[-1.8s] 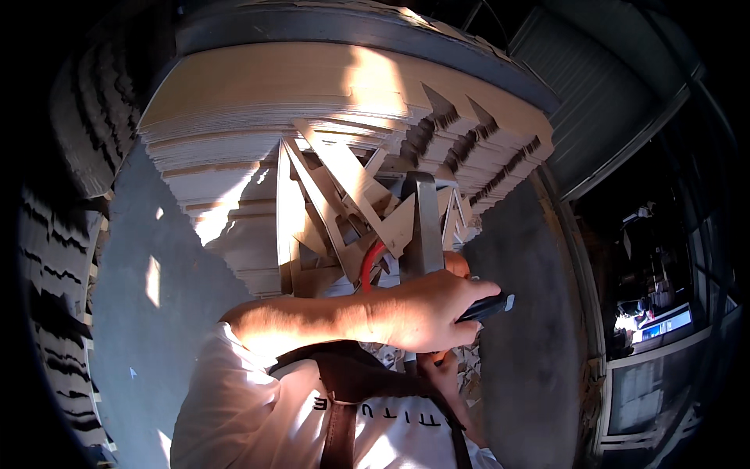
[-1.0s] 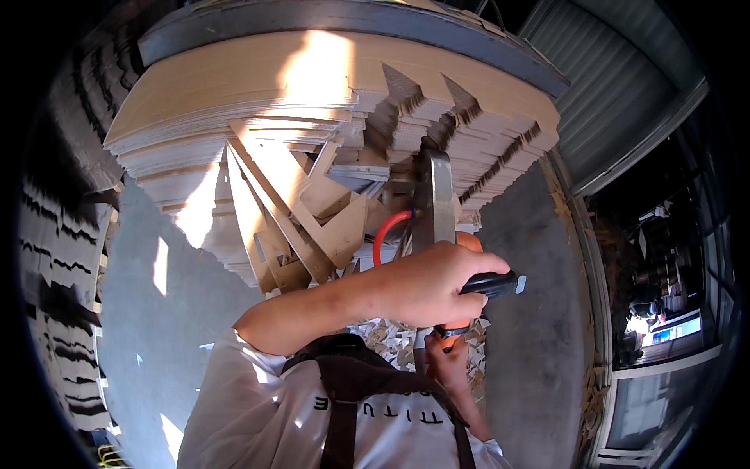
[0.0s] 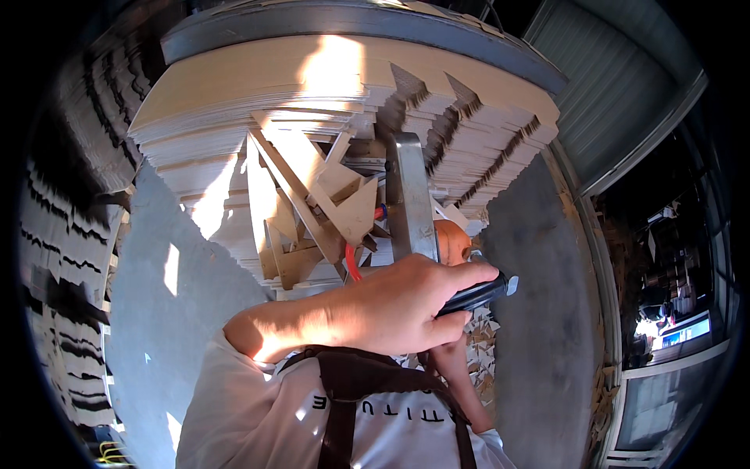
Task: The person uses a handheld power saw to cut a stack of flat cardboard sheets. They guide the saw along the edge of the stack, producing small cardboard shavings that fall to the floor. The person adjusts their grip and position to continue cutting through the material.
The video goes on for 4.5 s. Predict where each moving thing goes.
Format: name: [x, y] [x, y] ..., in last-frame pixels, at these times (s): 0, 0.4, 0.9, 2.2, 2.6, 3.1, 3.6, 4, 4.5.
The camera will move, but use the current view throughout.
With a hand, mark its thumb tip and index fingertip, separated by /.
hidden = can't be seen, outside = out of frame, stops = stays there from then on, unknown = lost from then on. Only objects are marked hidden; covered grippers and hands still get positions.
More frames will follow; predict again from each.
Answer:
orange handheld power saw with metal bar: [436, 244] [430, 242] [418, 244] [424, 270] [445, 256] [444, 258] [418, 262] [403, 266] [399, 256]
left hand: [457, 321]/[486, 273] [446, 305]/[473, 268] [435, 302]/[461, 268] [446, 326]/[473, 291] [468, 302]/[487, 276] [461, 299]/[480, 276] [442, 330]/[477, 286] [422, 326]/[454, 284] [417, 312]/[440, 275]
right hand: [423, 333]/[429, 341] [417, 328]/[422, 337] [408, 331]/[410, 340] [412, 351]/[417, 352] [424, 337]/[429, 346] [420, 342]/[425, 349] [412, 343]/[419, 334] [403, 348]/[413, 330] [400, 340]/[409, 324]

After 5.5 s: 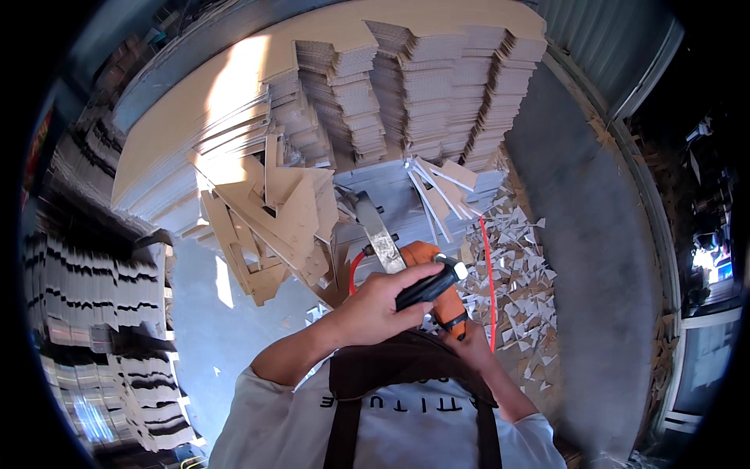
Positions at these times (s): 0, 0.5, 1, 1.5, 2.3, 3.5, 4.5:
orange handheld power saw with metal bar: [411, 257] [456, 237] [448, 236] [433, 249] [403, 244] [442, 237] [435, 244]
left hand: [424, 311]/[440, 271] [466, 291]/[491, 259] [460, 287]/[481, 255] [446, 307]/[469, 264] [414, 302]/[434, 256] [456, 289]/[475, 253] [446, 288]/[464, 252]
right hand: [440, 335]/[450, 322] [454, 316]/[458, 325] [448, 315]/[454, 328] [447, 327]/[455, 328] [431, 323]/[439, 311] [448, 317]/[455, 321] [444, 326]/[450, 324]

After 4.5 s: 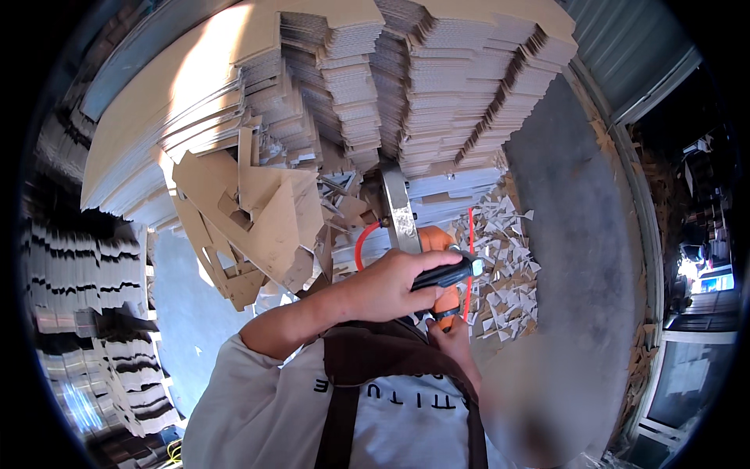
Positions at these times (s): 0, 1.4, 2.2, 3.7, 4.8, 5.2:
orange handheld power saw with metal bar: [424, 242] [385, 242] [386, 244] [412, 247] [422, 255] [460, 247]
left hand: [436, 298]/[458, 260] [392, 312]/[416, 269] [391, 312]/[412, 267] [421, 301]/[447, 265] [433, 305]/[458, 271] [472, 296]/[496, 263]
right hand: [428, 323]/[435, 321] [415, 319]/[426, 302] [415, 321]/[426, 305] [421, 325]/[433, 308] [430, 330]/[440, 318] [451, 321]/[458, 320]

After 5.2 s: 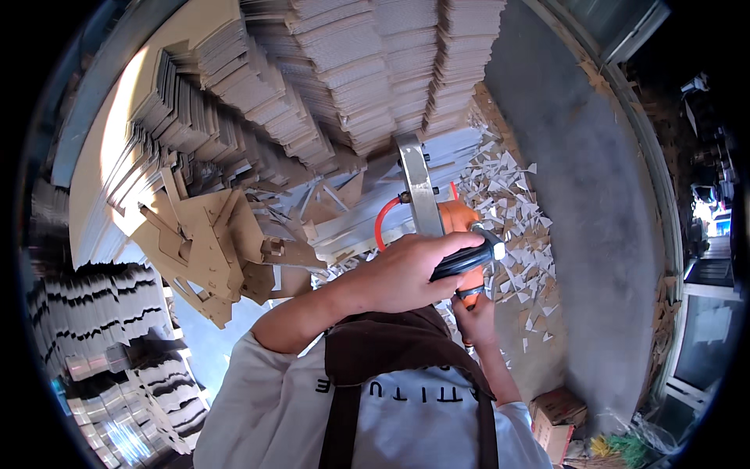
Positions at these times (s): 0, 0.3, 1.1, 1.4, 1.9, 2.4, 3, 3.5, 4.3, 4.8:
orange handheld power saw with metal bar: [445, 222] [448, 214] [449, 210] [447, 215] [443, 214] [448, 221] [442, 215] [448, 228] [398, 235] [398, 229]
left hand: [455, 281]/[479, 240] [459, 270]/[475, 234] [460, 260]/[476, 226] [461, 266]/[476, 231] [455, 261]/[468, 232] [461, 266]/[474, 235] [455, 257]/[465, 230] [465, 270]/[478, 239] [413, 293]/[423, 254] [410, 290]/[420, 254]
right hand: [452, 300]/[461, 296] [457, 295]/[464, 299] [455, 289]/[464, 290] [455, 289]/[462, 293] [449, 287]/[454, 287] [454, 297]/[463, 292] [452, 290]/[461, 284] [460, 300]/[469, 297] [431, 304]/[441, 286] [429, 301]/[440, 282]

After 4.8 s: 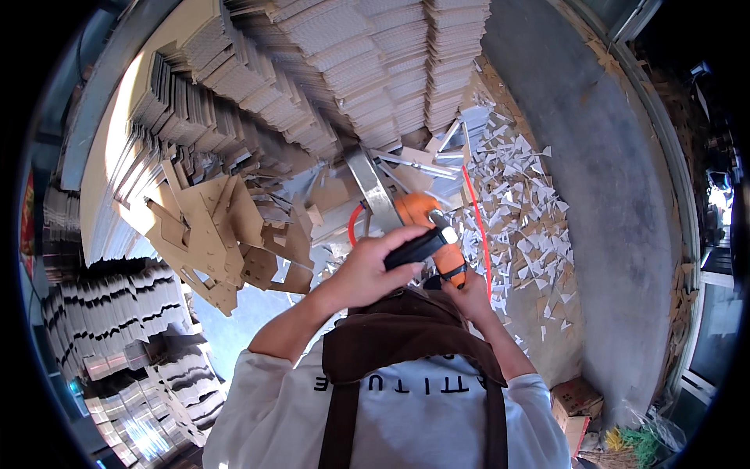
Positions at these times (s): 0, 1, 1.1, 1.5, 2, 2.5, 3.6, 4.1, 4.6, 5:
orange handheld power saw with metal bar: [407, 212] [409, 217] [407, 218] [408, 230] [379, 226] [377, 223] [369, 223] [372, 217] [374, 220] [371, 214]
left hand: [417, 273]/[427, 236] [421, 271]/[428, 235] [420, 275]/[426, 236] [423, 296]/[434, 250] [390, 286]/[392, 244] [389, 286]/[390, 243] [380, 290]/[385, 247] [381, 278]/[384, 237] [385, 277]/[387, 237] [377, 271]/[378, 233]
right hand: [442, 286]/[453, 267] [445, 288]/[457, 266] [444, 289]/[457, 266] [449, 298]/[457, 274] [432, 290]/[442, 269] [428, 289]/[439, 268] [423, 287]/[433, 267] [425, 281]/[435, 261] stops

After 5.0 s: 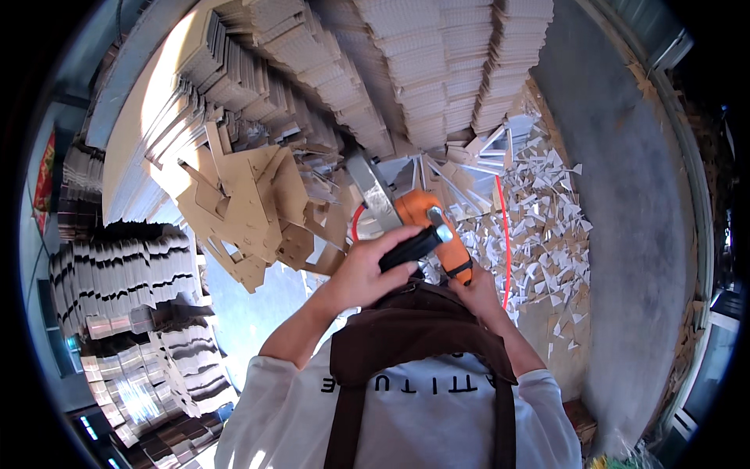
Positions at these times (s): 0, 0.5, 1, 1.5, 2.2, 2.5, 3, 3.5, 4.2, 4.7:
orange handheld power saw with metal bar: [408, 211] [408, 220] [417, 229] [441, 221] [434, 232] [409, 221] [411, 226] [421, 235] [442, 216] [441, 216]
left hand: [410, 268]/[416, 230] [414, 274]/[421, 236] [425, 286]/[431, 245] [452, 268]/[464, 232] [444, 287]/[450, 247] [418, 270]/[419, 234] [415, 273]/[420, 237] [428, 279]/[434, 246] [449, 264]/[459, 233] [447, 262]/[456, 234]
right hand: [450, 284]/[461, 268] [451, 289]/[463, 269] [456, 296]/[468, 277] [464, 294]/[474, 280] [468, 302]/[479, 284] [454, 285]/[466, 267] [452, 293]/[464, 278] [457, 300]/[470, 283] [464, 291]/[475, 280] [465, 290]/[477, 279]

